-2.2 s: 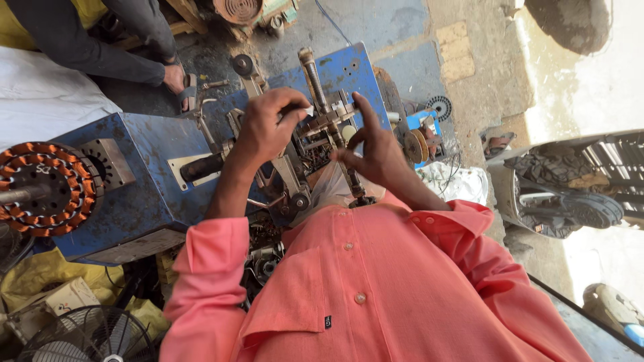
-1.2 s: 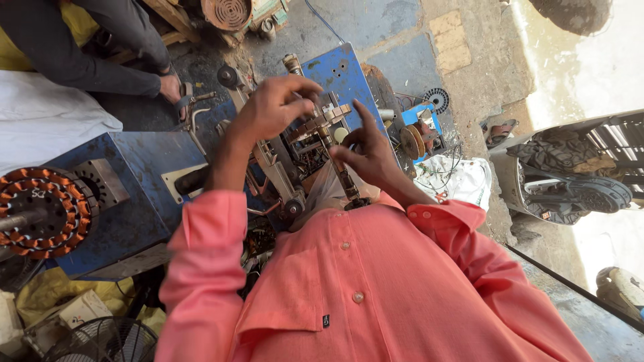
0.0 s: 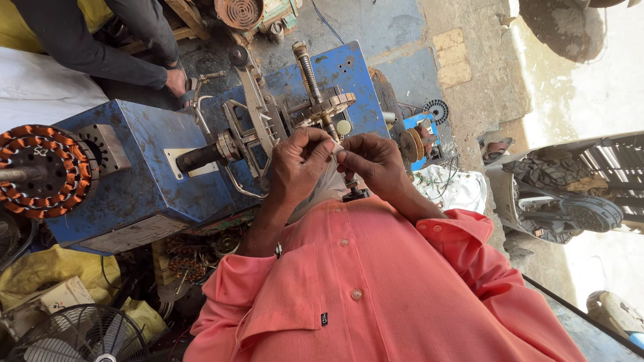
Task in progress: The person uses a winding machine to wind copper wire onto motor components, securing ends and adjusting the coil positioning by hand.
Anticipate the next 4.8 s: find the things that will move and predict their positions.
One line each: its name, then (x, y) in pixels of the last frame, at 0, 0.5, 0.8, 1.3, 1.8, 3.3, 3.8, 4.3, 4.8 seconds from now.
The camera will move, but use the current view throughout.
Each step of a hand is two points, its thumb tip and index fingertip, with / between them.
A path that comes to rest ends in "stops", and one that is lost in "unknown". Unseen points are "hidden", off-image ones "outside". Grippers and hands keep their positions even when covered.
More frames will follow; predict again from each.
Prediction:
left hand: (329, 143)/(328, 141) (333, 141)/(331, 142) (326, 137)/(324, 135) (321, 135)/(320, 132) (334, 149)/(331, 140) (311, 105)/(318, 104) (323, 108)/(333, 98) (324, 119)/(328, 83) (333, 119)/(330, 88)
right hand: (343, 155)/(339, 151) (344, 150)/(341, 147) (347, 147)/(345, 146) (346, 150)/(344, 136) (343, 151)/(343, 148) (360, 143)/(358, 102) (357, 144)/(363, 102) stops

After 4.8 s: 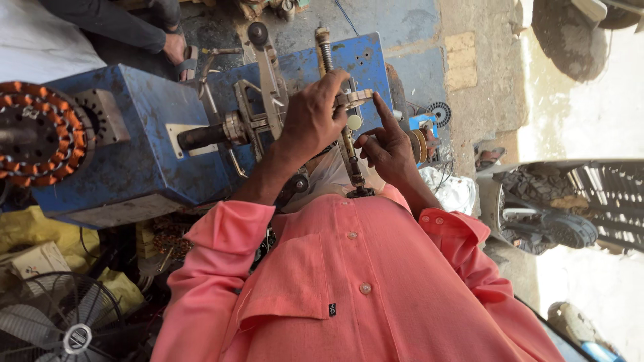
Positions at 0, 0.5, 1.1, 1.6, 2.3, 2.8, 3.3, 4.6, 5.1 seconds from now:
steel spanner: hidden hidden hidden hidden (262, 193) (247, 184) (250, 168) (202, 89) (218, 76)
slotted metal stator disc: (348, 99) (336, 103) stops
left hand: (343, 107)/(345, 75) (328, 117)/(319, 71) (260, 143)/(251, 119) (262, 130)/(260, 111) (266, 195)/(253, 196) (253, 200)/(243, 187) (262, 185)/(239, 172) (208, 88)/(201, 93) (226, 77)/(216, 72)
right hand: (363, 139)/(378, 96) (370, 158)/(371, 148) (386, 108)/(376, 97) (377, 92)/(352, 88) (289, 183)/(285, 152) (265, 204)/(255, 170) (263, 194)/(253, 164) (380, 133)/(383, 117) (369, 139)/(377, 127)

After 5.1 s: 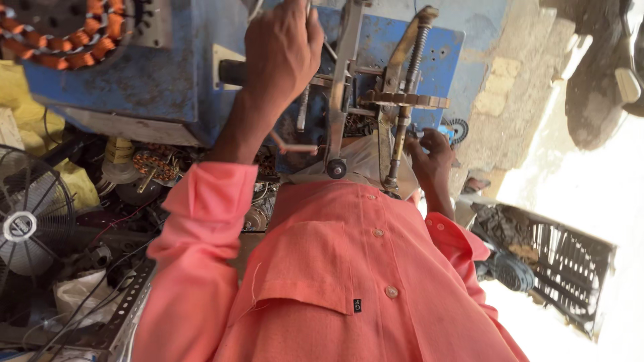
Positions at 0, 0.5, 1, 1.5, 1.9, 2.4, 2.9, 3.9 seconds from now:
steel spanner: (308, 8) hidden hidden hidden outside (398, 203) (266, 152) (270, 114)
left hand: (317, 13)/(308, 1) (321, 7)/(317, 6) (300, 56)/(290, 52) (337, 62)/(335, 54) (380, 127)/(383, 108) (413, 200)/(426, 181) (270, 157)/(264, 133) (326, 213)/(316, 187)
right hand: (410, 142)/(421, 133) (408, 139)/(423, 134) (429, 166)/(433, 159) (420, 146)/(428, 140) (456, 154)/(477, 135) (424, 181)/(428, 168) (430, 119)/(436, 110) (369, 200)/(372, 184)

